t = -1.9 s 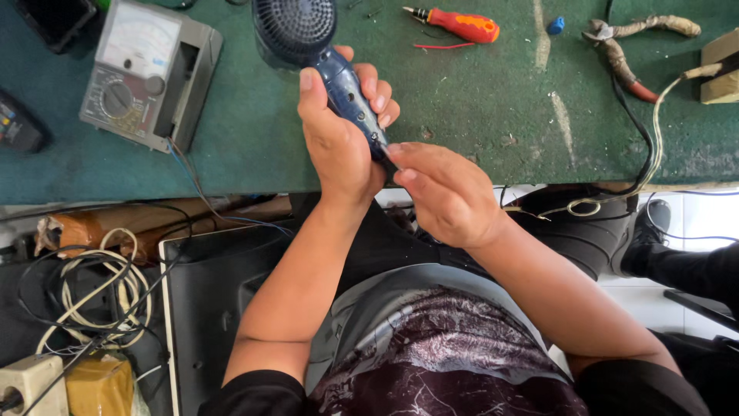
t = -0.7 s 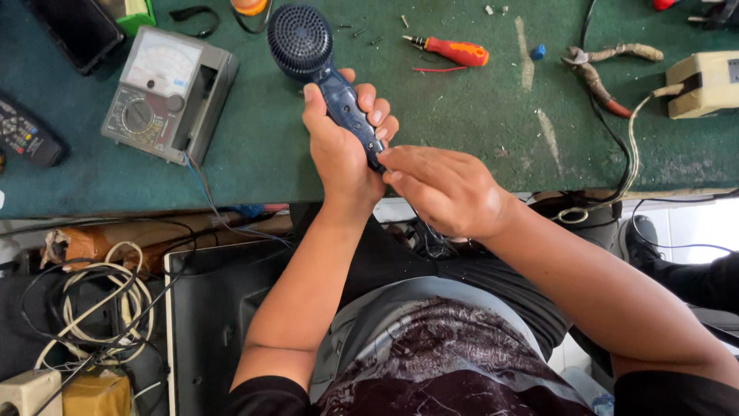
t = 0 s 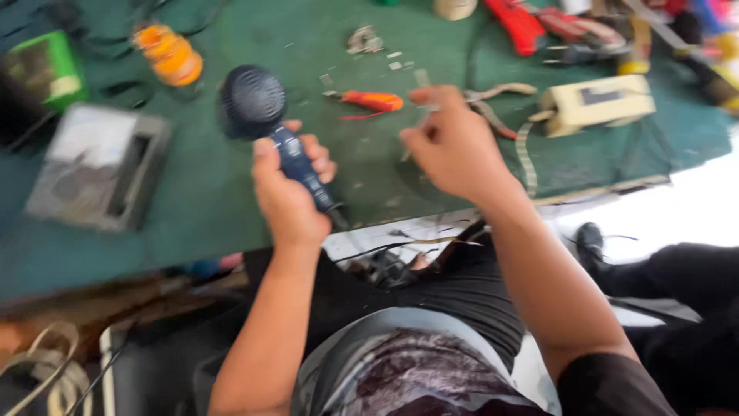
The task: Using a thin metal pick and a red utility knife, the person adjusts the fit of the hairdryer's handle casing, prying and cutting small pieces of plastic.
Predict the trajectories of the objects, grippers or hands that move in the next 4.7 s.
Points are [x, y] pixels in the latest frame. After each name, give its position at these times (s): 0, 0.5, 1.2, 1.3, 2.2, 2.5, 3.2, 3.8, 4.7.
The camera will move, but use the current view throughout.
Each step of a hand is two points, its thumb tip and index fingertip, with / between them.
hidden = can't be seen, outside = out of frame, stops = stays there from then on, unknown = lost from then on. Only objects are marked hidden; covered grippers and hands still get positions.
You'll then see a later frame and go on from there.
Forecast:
dark blue hairdryer: [274, 131] [269, 139] [296, 186] [299, 195] [297, 213] [300, 219] [297, 270] [304, 240] [311, 183]
cutting pliers with taped handles: [494, 104] [465, 101] [401, 274] [407, 270] [393, 276] [393, 276] [392, 285] [394, 282] [416, 265]
left hand: [265, 148]/[296, 134] [258, 160]/[295, 136] [280, 210]/[324, 184] [286, 224]/[329, 196] [287, 250]/[328, 207] [297, 262]/[332, 212] [362, 288]/[362, 265] [357, 280]/[370, 266] [287, 208]/[344, 191]
right hand: [408, 141]/[419, 108] [469, 124]/[480, 117] [418, 273]/[396, 280] [426, 269]/[400, 284] [387, 298]/[413, 283] [390, 300]/[415, 287] [393, 304]/[427, 305] [390, 302]/[435, 301] [415, 289]/[444, 270]

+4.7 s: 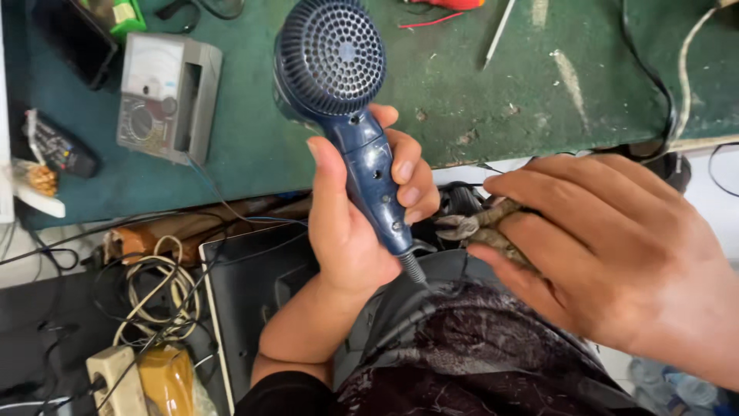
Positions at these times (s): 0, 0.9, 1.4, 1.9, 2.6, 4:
dark blue hairdryer: [349, 116] [378, 115] [377, 120] [273, 55] [301, 70] outside
cutting pliers with taped handles: [479, 228] [457, 240] [450, 239] [561, 65] [546, 70] [546, 70]
thin metal pick: [499, 32] [499, 32] [499, 32] [499, 32] [485, 5] [566, 77]
left hand: [318, 149]/[393, 125] [358, 164]/[422, 135] [363, 177]/[417, 141] [278, 94]/[319, 63] [296, 101]/[337, 78] outside
right hand: [472, 260]/[518, 240] [461, 262]/[500, 256] [477, 241]/[518, 267] [566, 88]/[598, 91] [513, 40]/[536, 40] [550, 88]/[593, 99]

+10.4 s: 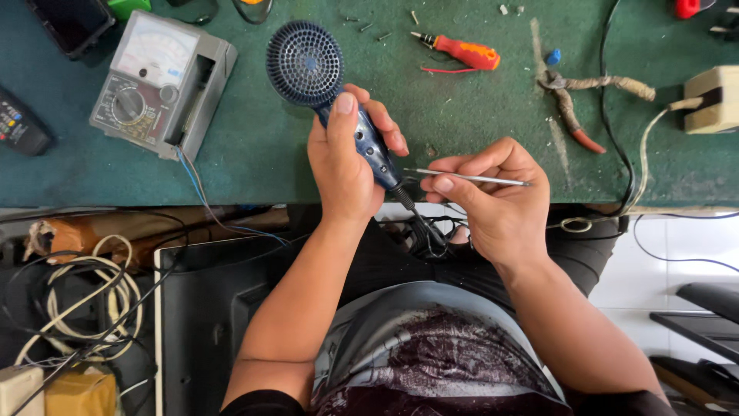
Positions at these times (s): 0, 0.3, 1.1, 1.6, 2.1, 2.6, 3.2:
thin metal pick: [471, 177] [482, 172] [449, 195] [422, 201] [420, 217] [416, 223] [434, 212]
left hand: [349, 104]/[364, 104] [346, 104]/[364, 104] [359, 105]/[374, 105] [343, 96]/[366, 108] [337, 101]/[364, 108] [332, 101]/[359, 111] [348, 107]/[372, 116]
right hand: [440, 188]/[468, 184] [457, 182]/[480, 176] [413, 196]/[434, 193] [400, 199]/[422, 210] [386, 201]/[405, 220] [380, 207]/[403, 224] [395, 212]/[418, 218]

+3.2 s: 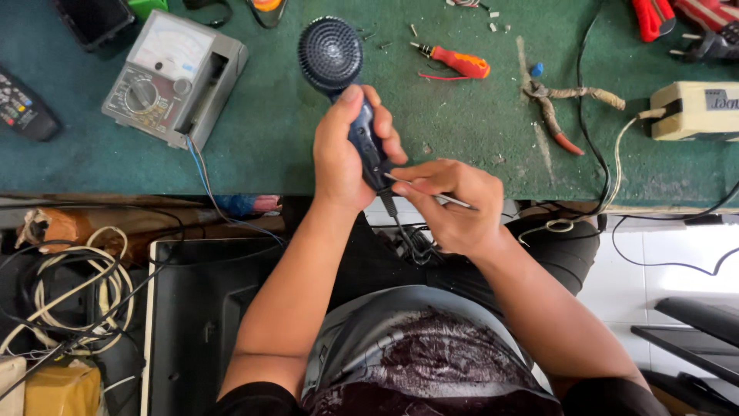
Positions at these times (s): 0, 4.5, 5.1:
dark blue hairdryer: [344, 90] hidden [394, 73]
thin metal pick: [432, 192] [519, 109] [528, 107]
right hand: [396, 192]/[418, 197] [515, 128]/[515, 116] [514, 125]/[522, 113]

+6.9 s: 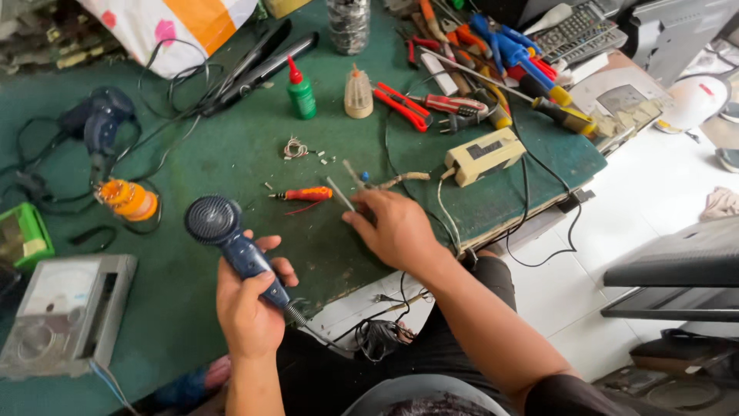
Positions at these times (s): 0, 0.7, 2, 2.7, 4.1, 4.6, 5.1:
dark blue hairdryer: [233, 243] [214, 244] [237, 252] [231, 265] hidden hidden hidden
red and orange screwdriver: [305, 194] [305, 194] [327, 249] [313, 260] hidden hidden hidden
left hand: [270, 279]/[249, 242] [244, 274]/[233, 243] [284, 262]/[265, 254] [276, 274]/[262, 262] unknown
right hand: [351, 223]/[355, 205] [351, 270]/[359, 266] [344, 265]/[334, 257] [321, 264]/[308, 265] [458, 251]/[472, 245] [438, 304]/[421, 298] [377, 363]/[378, 359]

